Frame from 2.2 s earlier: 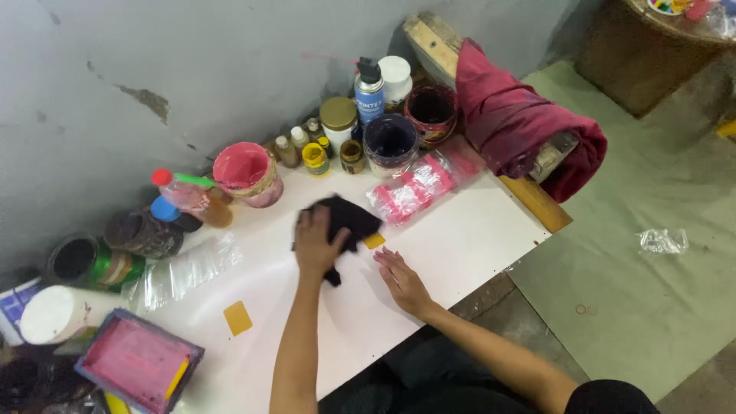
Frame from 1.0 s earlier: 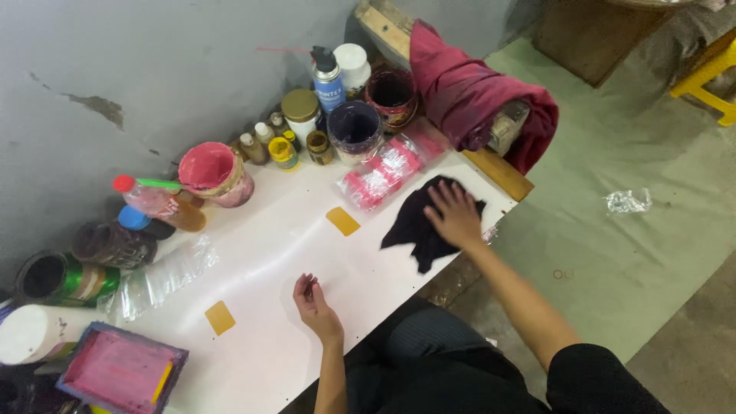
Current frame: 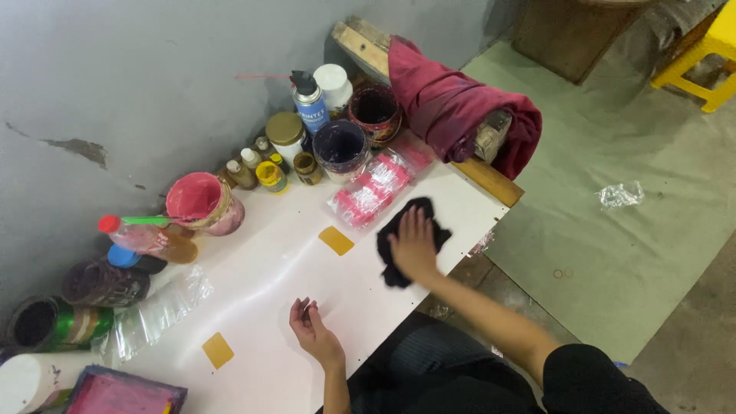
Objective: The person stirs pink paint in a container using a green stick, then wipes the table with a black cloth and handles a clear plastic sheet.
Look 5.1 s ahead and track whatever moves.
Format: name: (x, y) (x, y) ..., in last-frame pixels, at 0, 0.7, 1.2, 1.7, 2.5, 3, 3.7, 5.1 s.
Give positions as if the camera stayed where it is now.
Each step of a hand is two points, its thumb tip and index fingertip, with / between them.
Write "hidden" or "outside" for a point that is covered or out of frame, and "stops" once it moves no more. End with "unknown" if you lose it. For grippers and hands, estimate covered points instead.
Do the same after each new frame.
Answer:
black cloth: (412, 239) (314, 279) (297, 294) (269, 294) (297, 313) (338, 300) (336, 289) (406, 243)
left hand: (309, 311)/(299, 301) (303, 325)/(293, 315) (275, 336)/(260, 333) (244, 353)/(232, 346) (245, 347)/(234, 342) (247, 346)/(235, 341) (248, 344)/(243, 335) (250, 342)/(247, 331)
right hand: (389, 234)/(406, 212) (297, 273)/(284, 260) (284, 298)/(265, 284) (243, 323)/(232, 296) (284, 352)/(264, 333) (315, 325)/(307, 295) (321, 318)/(304, 303) (381, 238)/(381, 222)

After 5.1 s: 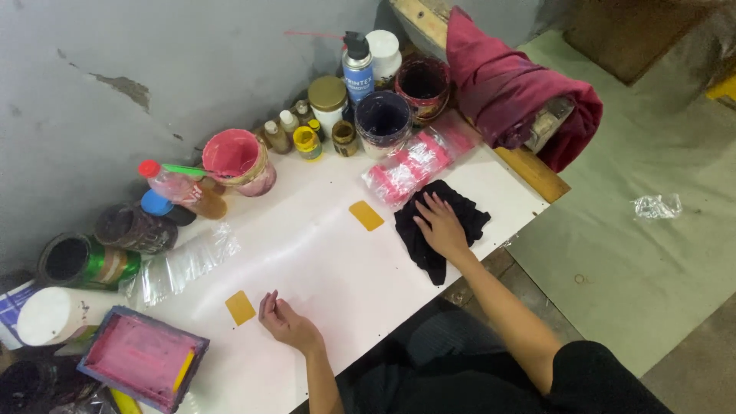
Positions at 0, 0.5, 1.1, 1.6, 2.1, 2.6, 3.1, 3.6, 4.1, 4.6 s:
pink paint container: (238, 162) (238, 162) (238, 162) (236, 159) (273, 225) (314, 282) (325, 285) (336, 282) (327, 284) (327, 284)
green-handled stirring stick: (192, 171) (192, 171) (192, 171) (196, 172) (236, 248) (331, 336) (357, 316) (371, 291) (361, 287) (362, 285)
left hand: (277, 304)/(275, 294) (284, 299)/(286, 293) (290, 224)/(257, 229) (271, 160)/(213, 169) (310, 230)/(249, 232) (336, 280)/(283, 287) (351, 286)/(291, 290) (347, 287)/(310, 281) (342, 287)/(307, 284) (339, 286)/(314, 282)
right hand: (415, 218)/(416, 202) (329, 278)/(321, 261) (320, 273)/(316, 253) (321, 271)/(315, 251) (332, 255)/(323, 243) (355, 341)/(334, 302) (352, 315)/(351, 310) (385, 293)/(384, 278) (381, 290)/(376, 279) (385, 283)/(373, 278)

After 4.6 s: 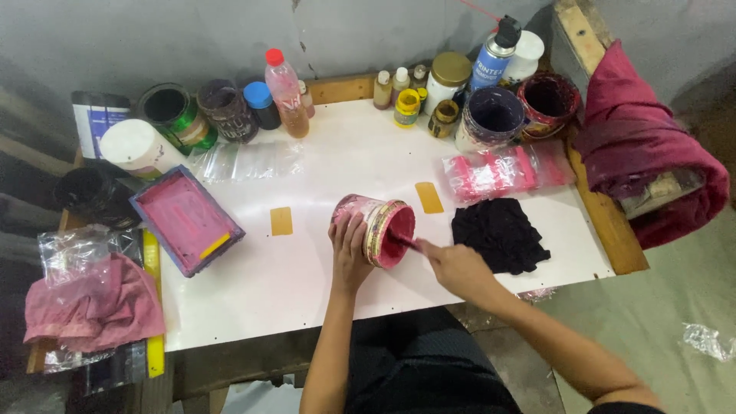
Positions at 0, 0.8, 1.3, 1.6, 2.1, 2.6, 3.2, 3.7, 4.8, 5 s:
black cloth: (498, 235) (498, 235) (498, 233) (477, 240) stops
green-handled stirring stick: (412, 244) (394, 245) (385, 273) (383, 272) (384, 274) (397, 261) (398, 259) (403, 256) (412, 240) (413, 246)
left hand: (382, 240)/(365, 222) (391, 247)/(342, 215) (393, 244)/(339, 210) (393, 243)/(336, 208) (394, 243)/(341, 206) (394, 250)/(341, 215) (394, 250)/(339, 213) (396, 247)/(348, 216) (399, 256)/(362, 222) (398, 251)/(358, 221)
right hand: (429, 256)/(418, 248) (390, 253)/(389, 233) (458, 238)/(479, 224) (442, 247)/(442, 242) (429, 256)/(445, 235) (392, 268)/(383, 258) (405, 266)/(396, 258) (416, 255)/(405, 258) (417, 246)/(411, 241) (413, 255)/(412, 246)

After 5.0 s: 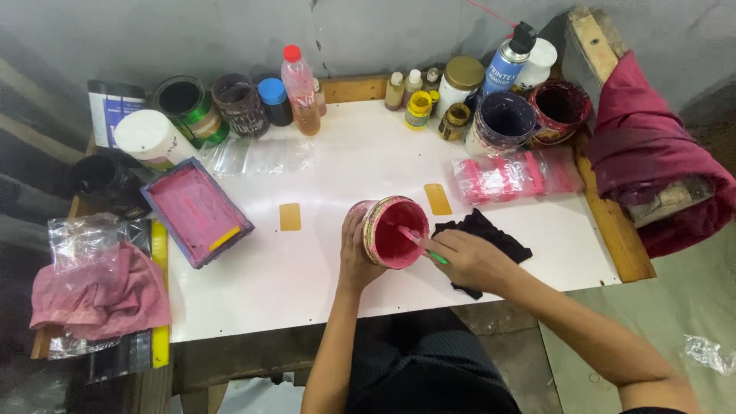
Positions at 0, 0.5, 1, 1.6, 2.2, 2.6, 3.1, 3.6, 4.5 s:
pink paint container: (392, 232) (375, 226) (382, 231) (382, 230) (388, 234) (390, 236) (392, 236) (393, 237) (383, 229)
green-handled stirring stick: (423, 245) (414, 245) (393, 242) (395, 248) (410, 265) (411, 264) (416, 254) (416, 255) (420, 236)
left hand: (405, 250)/(368, 218) (399, 242)/(347, 212) (395, 240)/(356, 216) (401, 251)/(354, 213) (404, 254)/(364, 217) (405, 254)/(367, 218) (401, 250)/(368, 217) (401, 249)/(370, 218) (400, 240)/(358, 214)
right hand: (423, 253)/(423, 245) (427, 244)/(418, 239) (382, 239)/(381, 231) (404, 258)/(399, 253) (417, 272)/(407, 270) (419, 270)/(409, 269) (431, 258)/(425, 261) (427, 261)/(423, 261) (437, 236)/(427, 236)

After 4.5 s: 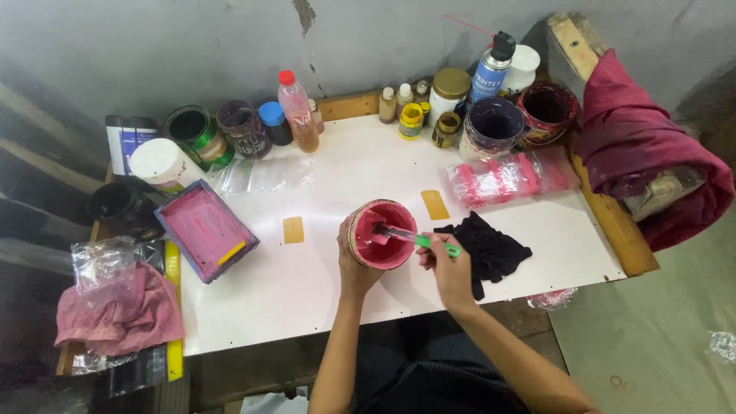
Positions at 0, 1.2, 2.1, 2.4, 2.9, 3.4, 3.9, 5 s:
pink paint container: (381, 235) (404, 249) (400, 241) (383, 220) (381, 213) (383, 211) (384, 218) (378, 223)
green-handled stirring stick: (416, 239) (433, 223) (412, 257) (415, 212) (427, 202) (431, 208) (432, 230) (419, 240)
left hand: (399, 245)/(355, 221) (419, 283)/(383, 221) (403, 279)/(373, 214) (395, 249)/(360, 201) (396, 238)/(365, 191) (395, 235)/(366, 190) (389, 226)/(371, 200) (391, 250)/(359, 200)
right hand: (432, 238)/(423, 238) (427, 216)/(432, 221) (414, 256)/(395, 264) (423, 221)/(422, 216) (429, 209)/(419, 203) (435, 213)/(426, 205) (443, 231)/(436, 227) (421, 244)/(413, 234)

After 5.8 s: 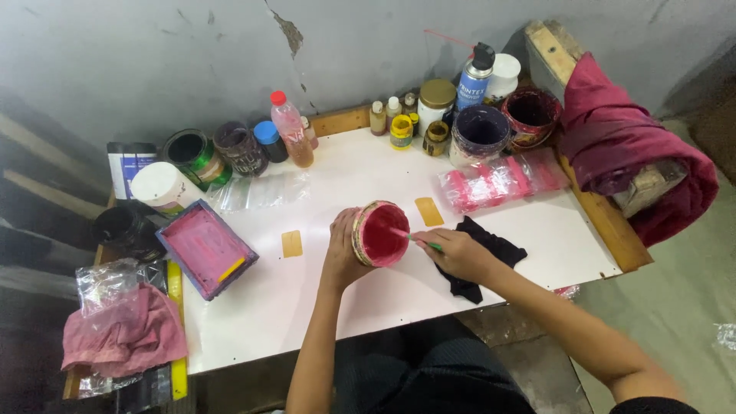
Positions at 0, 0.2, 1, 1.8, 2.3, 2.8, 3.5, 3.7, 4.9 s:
green-handled stirring stick: (416, 239) (415, 235) (395, 251) (415, 248) (413, 248) (422, 226) (416, 251) (404, 254) (398, 244)
left hand: (391, 256)/(361, 213) (395, 254)/(364, 213) (382, 237)/(346, 220) (382, 248)/(354, 218) (387, 245)/(358, 213) (390, 252)/(363, 208) (382, 241)/(362, 216) (376, 239)/(351, 220) (390, 256)/(352, 213)
right hand: (417, 244)/(411, 236) (416, 241)/(410, 232) (409, 250)/(399, 252) (412, 253)/(408, 245) (414, 254)/(411, 249) (426, 234)/(420, 226) (424, 253)/(419, 250) (417, 254)/(408, 253) (408, 259)/(401, 252)

